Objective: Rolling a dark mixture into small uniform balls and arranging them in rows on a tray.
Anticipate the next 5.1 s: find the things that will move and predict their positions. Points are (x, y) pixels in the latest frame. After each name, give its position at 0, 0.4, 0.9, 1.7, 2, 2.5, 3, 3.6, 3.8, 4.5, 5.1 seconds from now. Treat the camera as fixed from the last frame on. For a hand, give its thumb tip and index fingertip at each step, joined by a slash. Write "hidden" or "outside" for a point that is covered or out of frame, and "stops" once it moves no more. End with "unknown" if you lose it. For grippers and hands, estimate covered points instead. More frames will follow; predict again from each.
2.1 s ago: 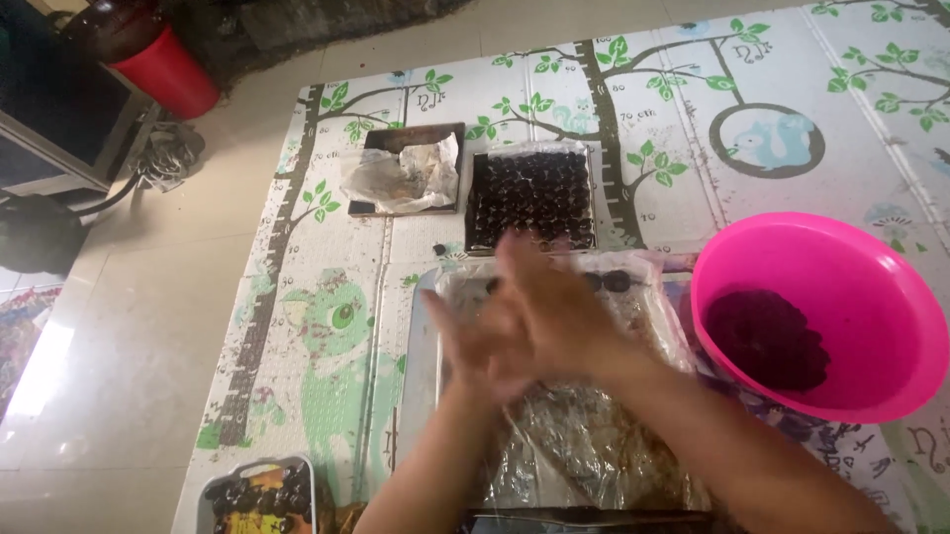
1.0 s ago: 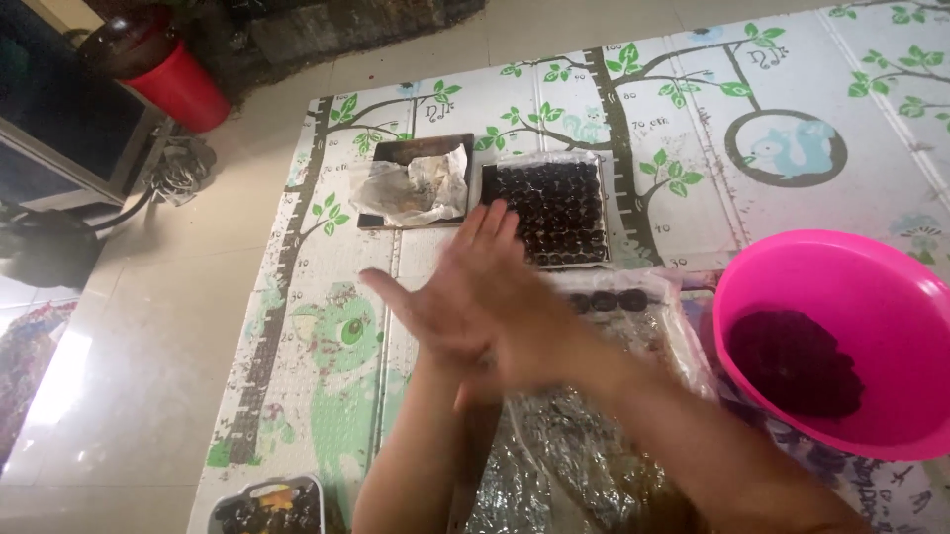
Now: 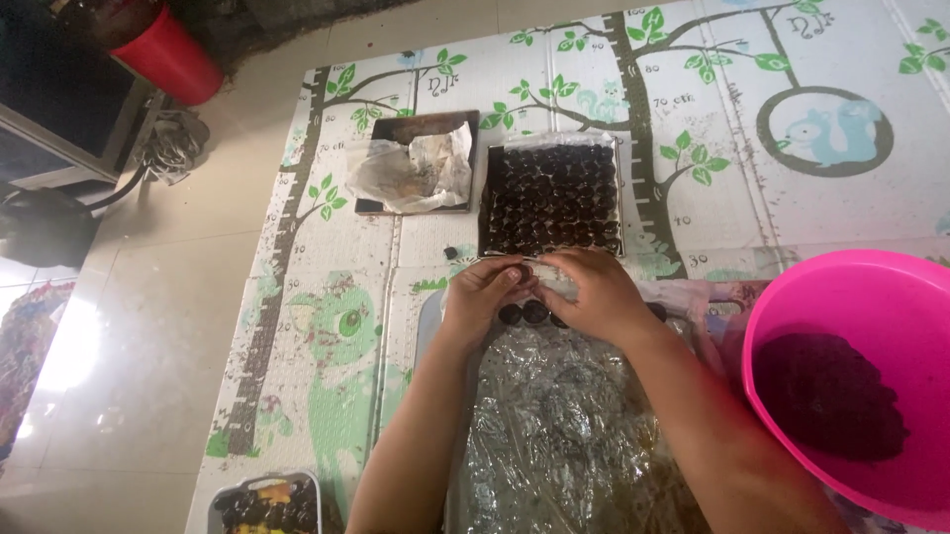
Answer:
small dark dough ball: (522, 274) (522, 272) (515, 269) (514, 272) (513, 272) (513, 265) (516, 267) (530, 284) (534, 287) (522, 280) (503, 297)
left hand: (514, 272)/(515, 261) (521, 273)/(517, 260) (505, 261)/(511, 256) (508, 262)/(507, 259) (515, 266)/(508, 258) (518, 268)/(511, 252) (504, 264)/(508, 257) (522, 278)/(526, 272) (524, 280)/(526, 273) (537, 291)/(529, 254) (500, 291)/(510, 281)
right hand: (539, 290)/(540, 262) (543, 292)/(547, 271) (550, 294)/(550, 271) (550, 296)/(555, 271) (552, 298)/(555, 273) (552, 299)/(555, 273) (550, 295)/(554, 272) (544, 280)/(546, 275) (544, 281)/(547, 280) (544, 280)/(546, 271) (561, 285)/(550, 273)

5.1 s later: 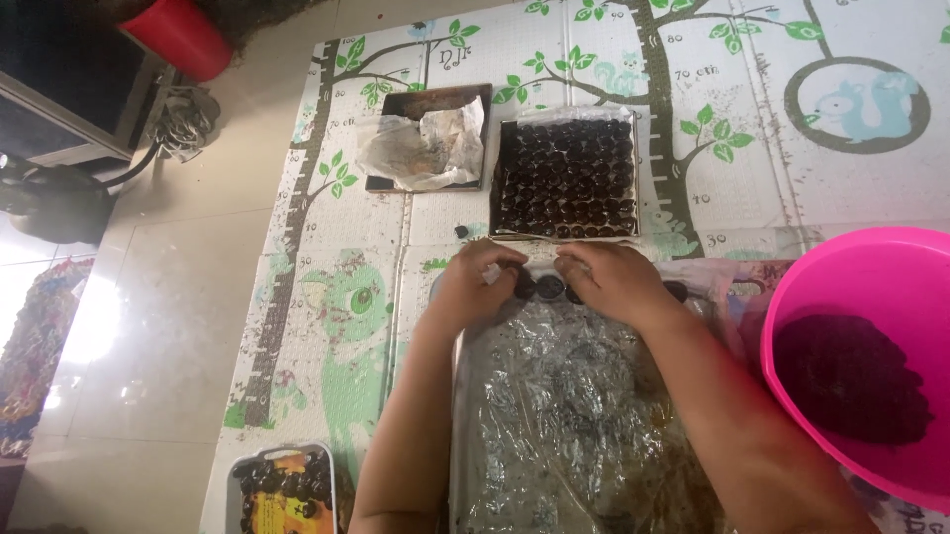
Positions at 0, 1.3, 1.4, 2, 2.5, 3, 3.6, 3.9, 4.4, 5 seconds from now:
small dark dough ball: (514, 277) (506, 294) (506, 294) (498, 297) stops
small dark dough ball: hidden hidden hidden hidden hidden hidden hidden outside (896, 377) (804, 420)
left hand: (511, 271)/(521, 261) (498, 287)/(502, 280) (498, 287)/(502, 281) (493, 272)/(503, 260) (491, 272)/(500, 267) (488, 274)/(497, 268) (490, 275)/(498, 267) (491, 276)/(499, 267) (489, 277)/(499, 267) (466, 257)/(468, 229)
right hand: (573, 266)/(562, 254) (558, 266)/(568, 259) (557, 266)/(567, 259) (557, 264)/(567, 256) (538, 410)/(533, 330) (913, 436)/(901, 344) (908, 396)/(916, 370) (941, 367)/outside outside (817, 471)/(764, 376)

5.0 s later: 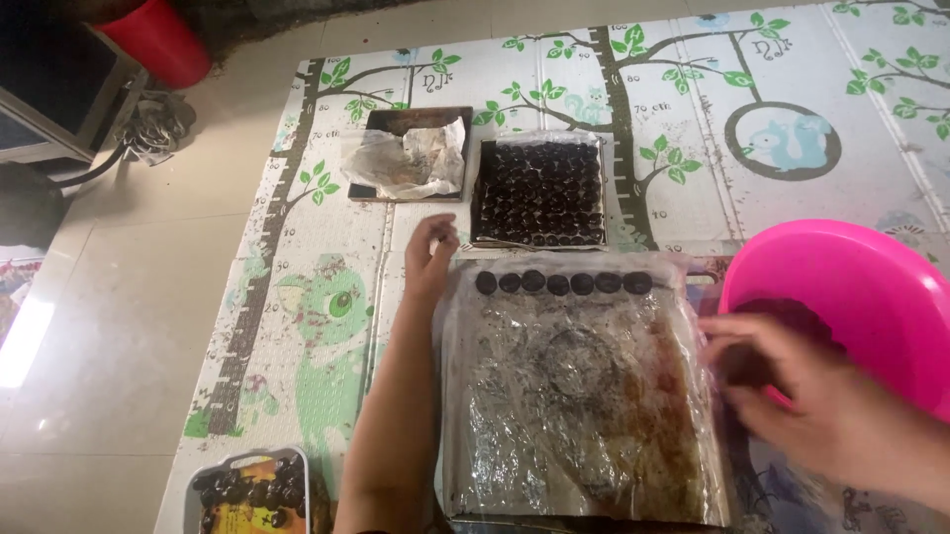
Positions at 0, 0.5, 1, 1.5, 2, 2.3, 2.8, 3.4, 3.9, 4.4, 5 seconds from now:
small dark dough ball: (738, 363) (639, 321) (564, 289) (558, 293) (557, 297) (560, 294) (554, 289) (551, 277) (554, 279) stops
left hand: (452, 245)/(455, 220) (575, 266)/(574, 263) (556, 276)/(561, 279) (550, 278)/(558, 291) (549, 285)/(558, 303) (554, 288)/(553, 314) (544, 283)/(551, 301) (546, 281)/(541, 269) (548, 287)/(547, 267) (557, 299)/(554, 262) (555, 295)/(554, 274)
right hand: (750, 404)/(706, 331) (566, 298)/(559, 260) (545, 306)/(550, 259) (548, 306)/(548, 273) (551, 305)/(551, 281) (551, 309)/(550, 270) (556, 297)/(552, 276) (564, 284)/(561, 271) (564, 287)/(560, 274) (563, 297)/(564, 264) (561, 294)/(557, 270)

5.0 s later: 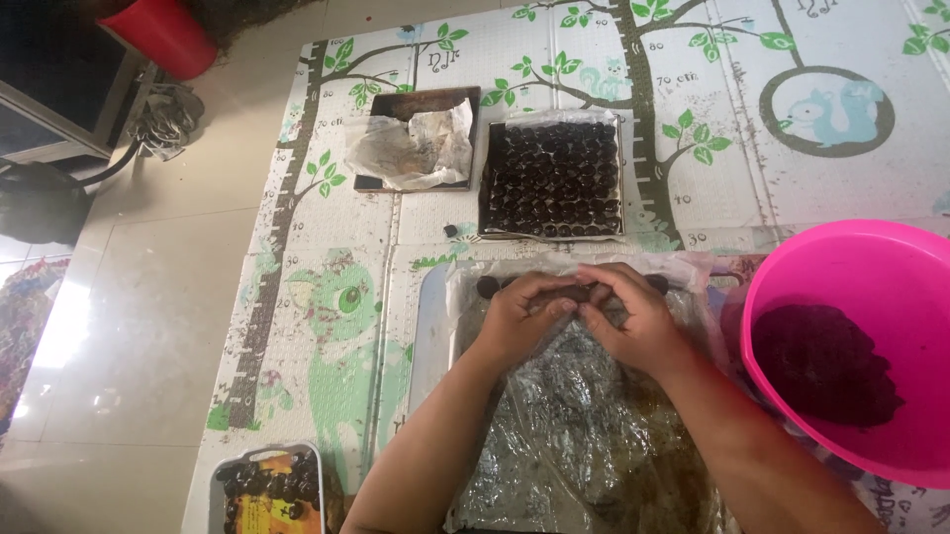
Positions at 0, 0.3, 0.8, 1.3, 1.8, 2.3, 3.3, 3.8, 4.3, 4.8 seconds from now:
right hand: (580, 304)/(575, 276) (582, 301)/(574, 280) (585, 298)/(581, 285) (584, 296)/(589, 281) (585, 302)/(587, 296) (587, 298)/(584, 279) (588, 297)/(580, 281) (589, 296)/(583, 283) (583, 302)/(583, 275) (582, 307)/(584, 287)

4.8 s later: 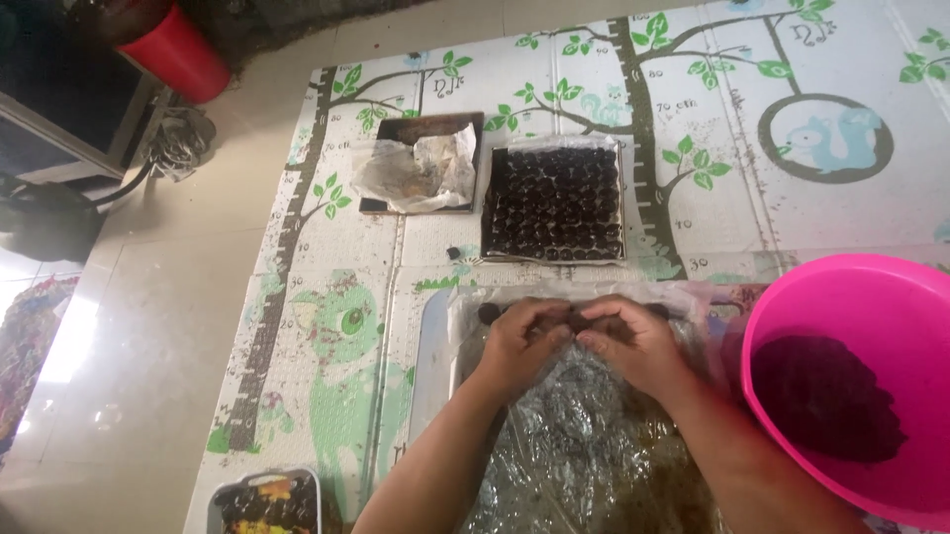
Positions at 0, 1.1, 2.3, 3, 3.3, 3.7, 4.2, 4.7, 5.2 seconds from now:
small dark dough ball: (576, 320) (567, 326) (564, 339) (566, 331) (570, 326) (574, 329) (565, 326) (574, 336) (562, 337)
left hand: (567, 329)/(565, 306) (564, 333)/(557, 319) (573, 351)/(563, 334) (566, 337)/(569, 335) (563, 332)/(567, 330) (562, 334)/(571, 331) (557, 345)/(561, 321) (566, 347)/(566, 341) (566, 354)/(567, 332)
right hand: (582, 338)/(583, 317) (579, 340)/(575, 324) (566, 353)/(558, 323) (585, 334)/(577, 325) (587, 328)/(586, 314) (575, 342)/(573, 305) (569, 355)/(564, 306) (568, 363)/(574, 316) (579, 352)/(571, 329)

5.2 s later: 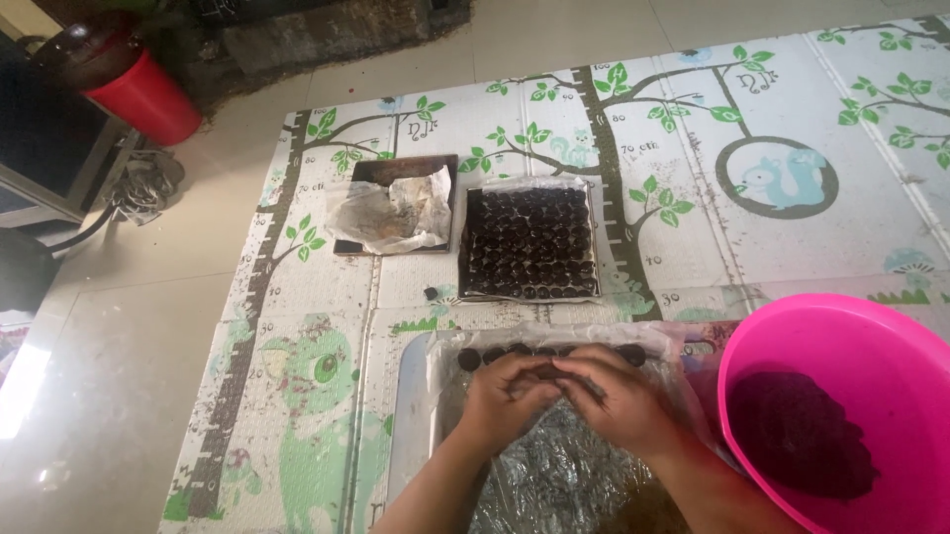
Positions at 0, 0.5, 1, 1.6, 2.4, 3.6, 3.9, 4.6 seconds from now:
small dark dough ball: (548, 371) (545, 362) (553, 373) (587, 358) (646, 385) (649, 391) stops
left hand: (552, 389)/(553, 366) (546, 383)/(536, 350) (552, 392)/(550, 360) (549, 374)/(545, 348) (556, 373)/(557, 363) (562, 380)/(562, 373) stops
right hand: (565, 386)/(557, 363) (563, 390)/(556, 367) (564, 387)/(566, 364) (582, 367)/(573, 342) (650, 388)/(642, 377) (613, 468)/(639, 386) (611, 463)/(641, 388) (871, 478)/(821, 367)

